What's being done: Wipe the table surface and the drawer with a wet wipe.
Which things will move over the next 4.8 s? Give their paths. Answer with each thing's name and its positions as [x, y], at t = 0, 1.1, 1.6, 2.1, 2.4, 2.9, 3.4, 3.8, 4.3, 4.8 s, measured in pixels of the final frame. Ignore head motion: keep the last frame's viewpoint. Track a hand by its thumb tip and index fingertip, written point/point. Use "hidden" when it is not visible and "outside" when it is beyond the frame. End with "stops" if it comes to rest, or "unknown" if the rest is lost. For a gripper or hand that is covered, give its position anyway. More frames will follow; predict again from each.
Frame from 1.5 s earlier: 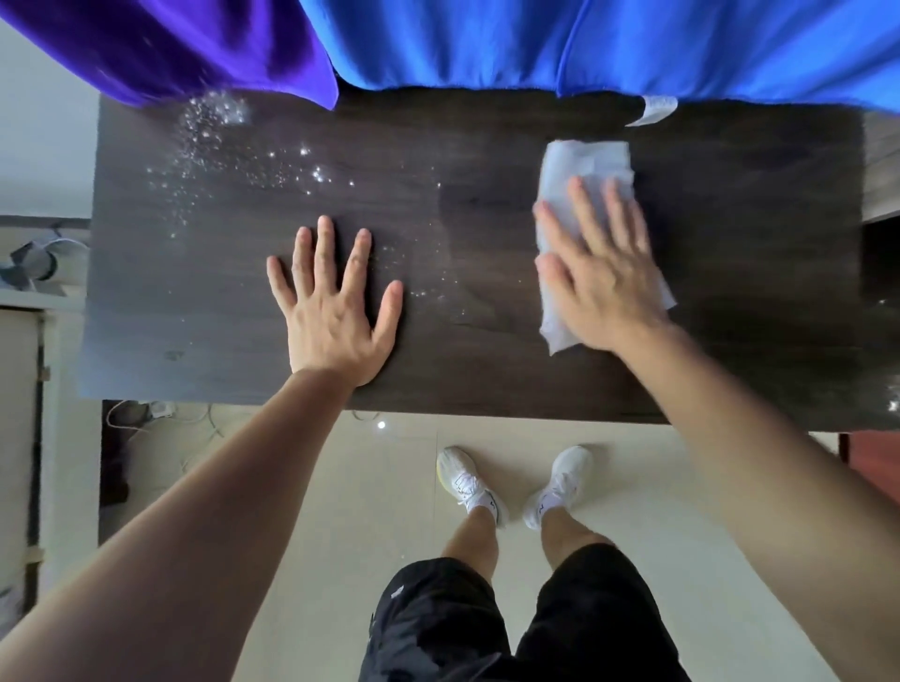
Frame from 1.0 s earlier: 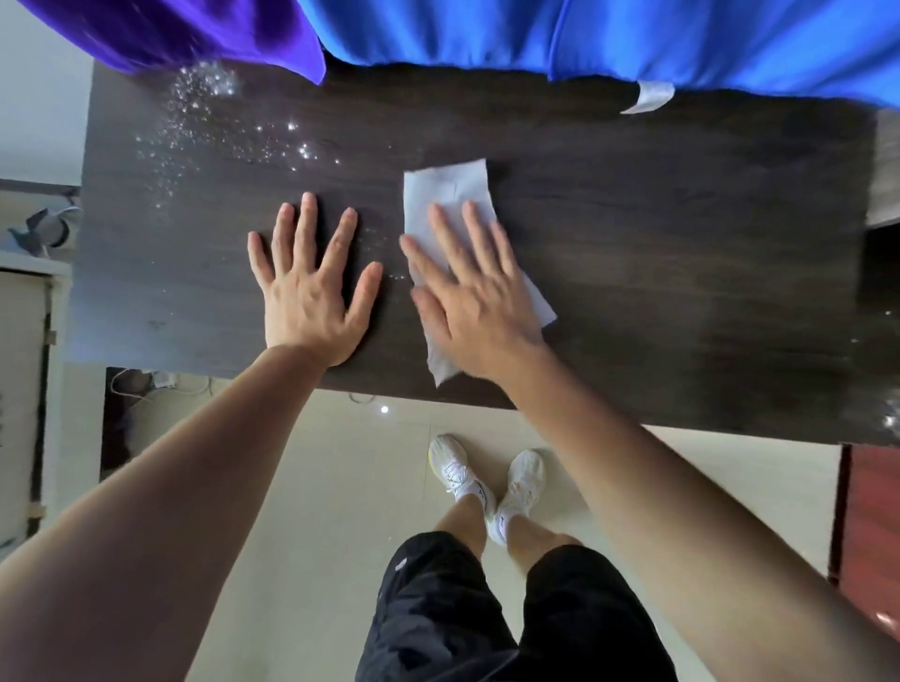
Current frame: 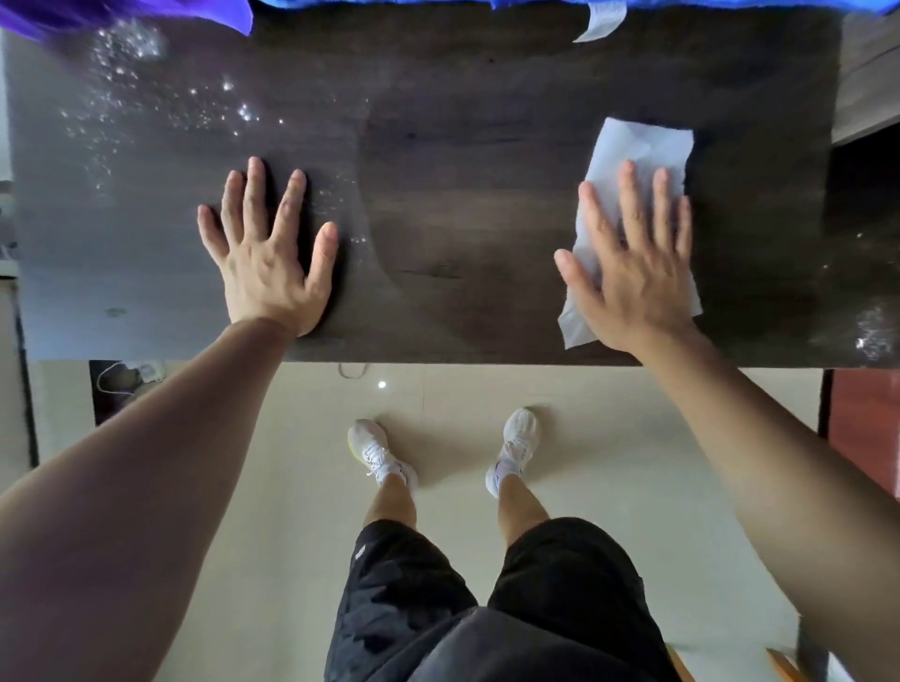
white wet wipe: [633, 225] [457, 199] [260, 203] [509, 72] [281, 158] [265, 111] [284, 175] [152, 92] [179, 99] [114, 142]
left hand: [327, 226]/[293, 175] [137, 240]/[106, 191] [137, 241]/[109, 195] [136, 242]/[106, 196] [133, 240]/[104, 195] [142, 243]/[109, 195] [125, 244]/[115, 202] [47, 183]/[34, 138] [20, 178]/[31, 144] [22, 177]/[29, 143]
right hand: [567, 253]/[594, 188] [414, 203]/[435, 148] [222, 233]/[213, 182] [467, 40]/[532, 19] [235, 193]/[228, 139] [204, 118]/[211, 62] [247, 194]/[242, 135] [100, 96]/[97, 31] [137, 119]/[132, 48] [76, 172]/[60, 109]

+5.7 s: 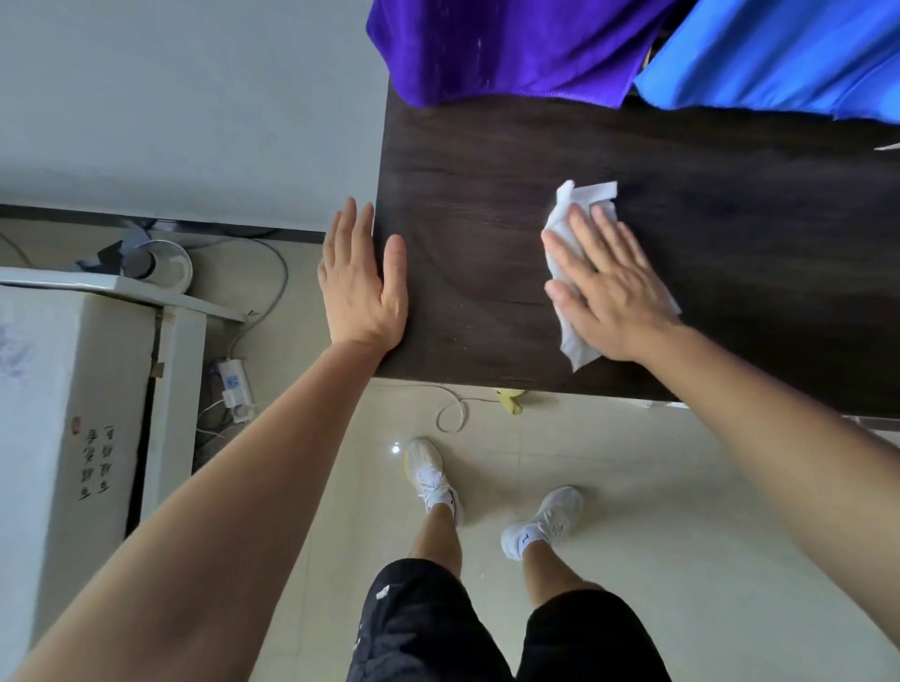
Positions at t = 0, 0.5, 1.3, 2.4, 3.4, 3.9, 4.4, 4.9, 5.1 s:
white wet wipe: [593, 267] [443, 298] [454, 309] [410, 222] [813, 354] outside outside outside outside
left hand: [390, 237]/[367, 208] [351, 276]/[308, 235] [347, 264]/[354, 259] [383, 333]/[375, 311] [735, 313]/[695, 257] outside outside outside outside
right hand: [554, 284]/[550, 228] [401, 322]/[395, 266] [408, 325]/[413, 266] [363, 244]/[356, 202] [765, 363]/[792, 319] outside outside outside outside

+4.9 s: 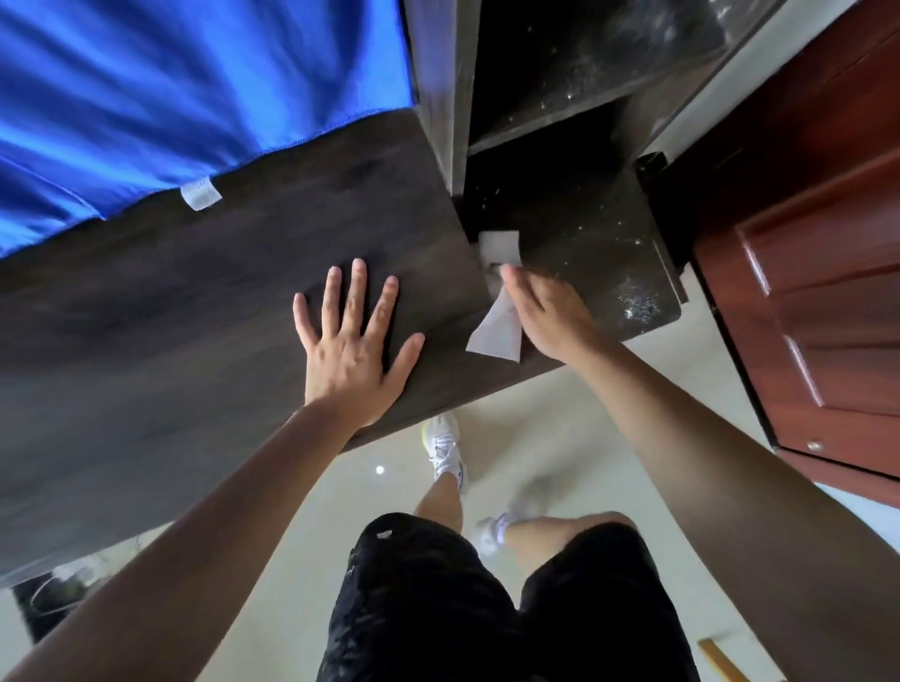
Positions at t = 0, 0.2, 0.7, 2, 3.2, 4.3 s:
white wet wipe: [498, 298] [575, 280] [669, 225] [647, 294] [607, 219] [553, 167]
left hand: [414, 333]/[389, 279] [489, 302]/[462, 251] [621, 301]/[571, 268] [594, 362]/[556, 333] [590, 356]/[554, 336] [521, 301]/[473, 264]
right hand: [507, 270]/[494, 278] [599, 251]/[568, 255] [667, 254]/[644, 227] [651, 373]/[628, 328] [595, 295]/[578, 255] [539, 239]/[527, 193]

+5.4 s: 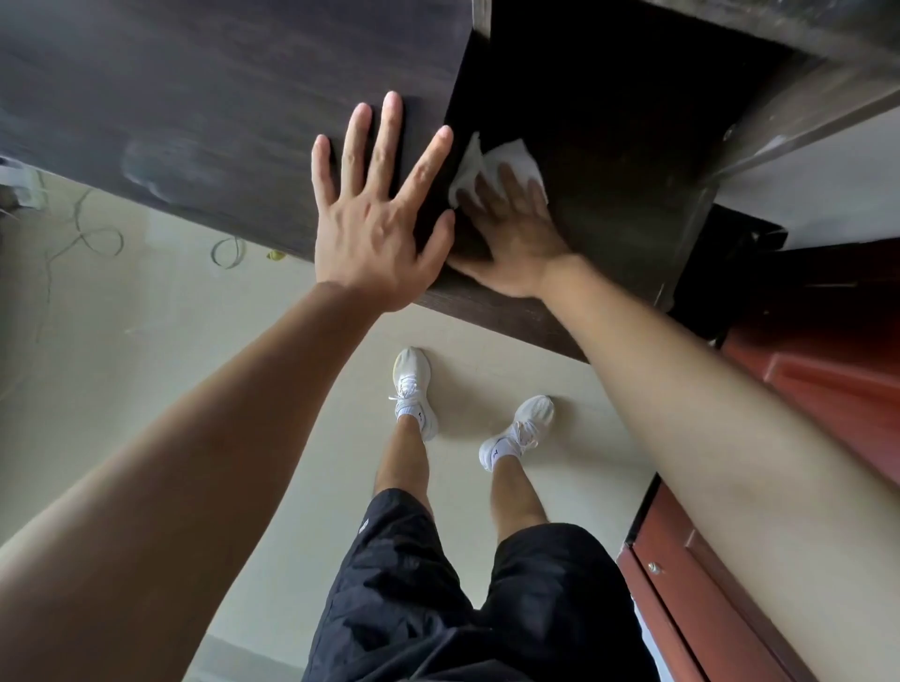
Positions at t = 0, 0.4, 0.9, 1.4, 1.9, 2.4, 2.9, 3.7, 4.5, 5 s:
white wet wipe: [496, 172] [509, 144] [577, 228] [542, 296] [469, 287] [620, 251] [616, 127] [540, 112] [559, 287] [433, 293]
left hand: [445, 209]/[439, 128] [454, 207]/[438, 132] [453, 204]/[437, 130] [447, 211]/[430, 138] [410, 304]/[390, 231] [456, 224]/[417, 142] [474, 167]/[430, 80] [472, 166]/[432, 80] [454, 206]/[431, 120] [314, 283]/[283, 213]
right hand: [452, 256]/[463, 188] [458, 222]/[471, 153] [522, 309]/[551, 242] [476, 375]/[519, 301] [399, 359]/[442, 289] [539, 309]/[589, 254] [522, 189]/[576, 132] [467, 195]/[499, 119] [496, 365]/[534, 299] [389, 361]/[407, 291]

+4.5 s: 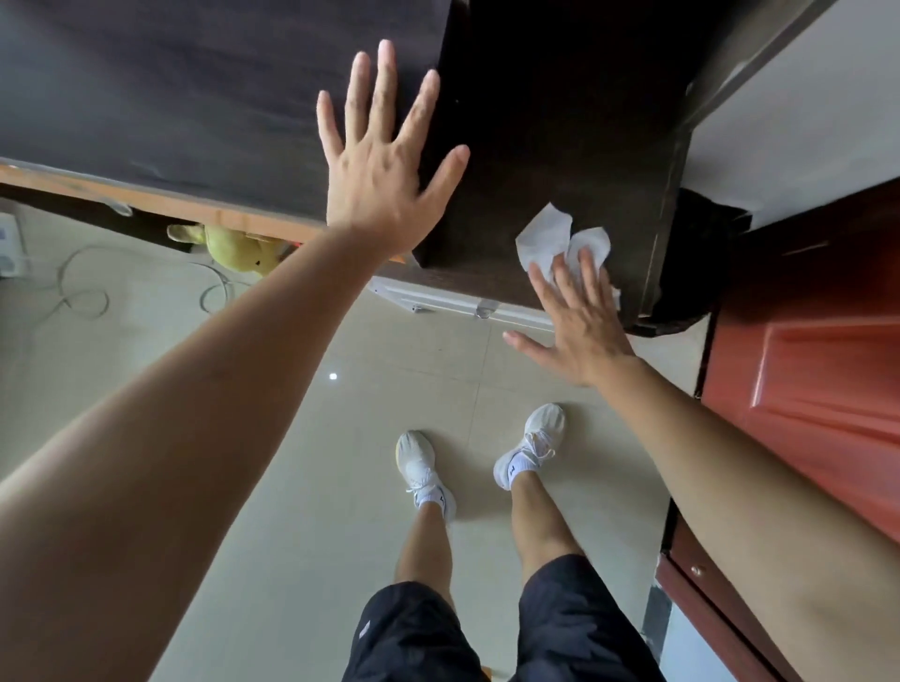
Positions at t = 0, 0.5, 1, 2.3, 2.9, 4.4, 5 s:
white wet wipe: [561, 245] [439, 265] [458, 266] [475, 206] [649, 263] outside outside
left hand: [458, 147]/[427, 73] [324, 245]/[289, 179] [328, 246]/[292, 178] [405, 211]/[369, 152] [471, 197]/[408, 123] [458, 18]/outside [476, 91]/[445, 25]
right hand: [510, 331]/[537, 265] [401, 342]/[411, 270] [411, 334]/[433, 268] [421, 286]/[451, 214] [594, 338]/[628, 268] outside outside

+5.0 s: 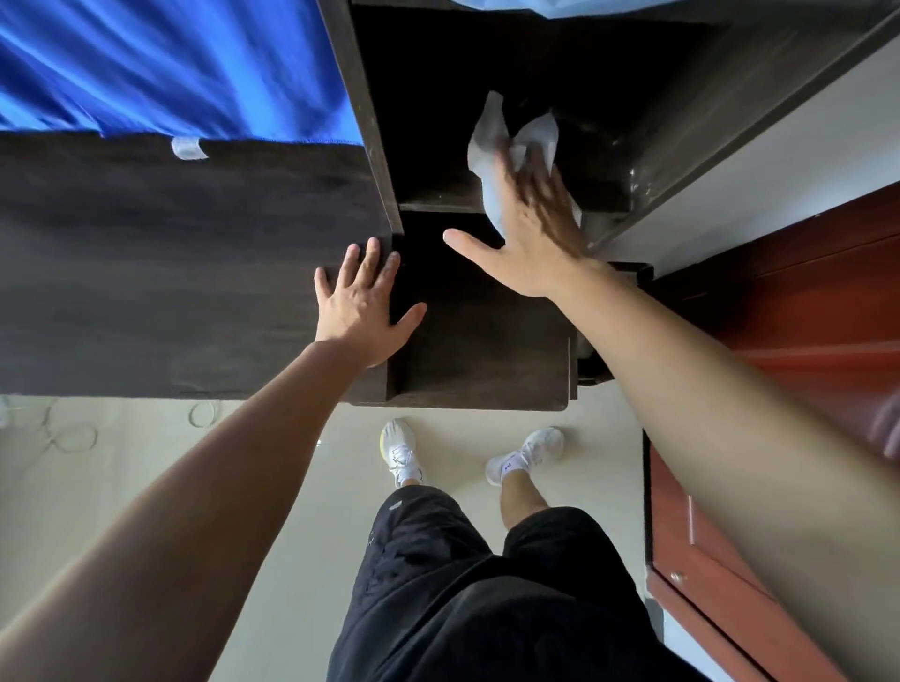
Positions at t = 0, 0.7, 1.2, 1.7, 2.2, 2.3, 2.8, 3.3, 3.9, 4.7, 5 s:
white wet wipe: [515, 157] [507, 144] [566, 126] [565, 124] [547, 144] [549, 122] [527, 195] [488, 170] [544, 235] outside [831, 507]
left hand: [420, 302]/[390, 252] [416, 301]/[389, 252] [413, 294]/[391, 251] [410, 299]/[390, 251] [406, 302]/[390, 255] [406, 304]/[391, 255] [406, 301]/[390, 254] [407, 309]/[389, 264] [412, 311]/[409, 252] [695, 574]/[733, 501] [663, 451]/[686, 392]
right hand: [451, 233]/[502, 142] [433, 203]/[473, 136] [474, 156]/[538, 106] [476, 165]/[535, 108] [488, 227]/[521, 134] [481, 227]/[523, 112] [478, 303]/[495, 200] [424, 226]/[456, 165] [473, 285]/[540, 222] [791, 664]/[892, 633] [758, 509]/[822, 487]

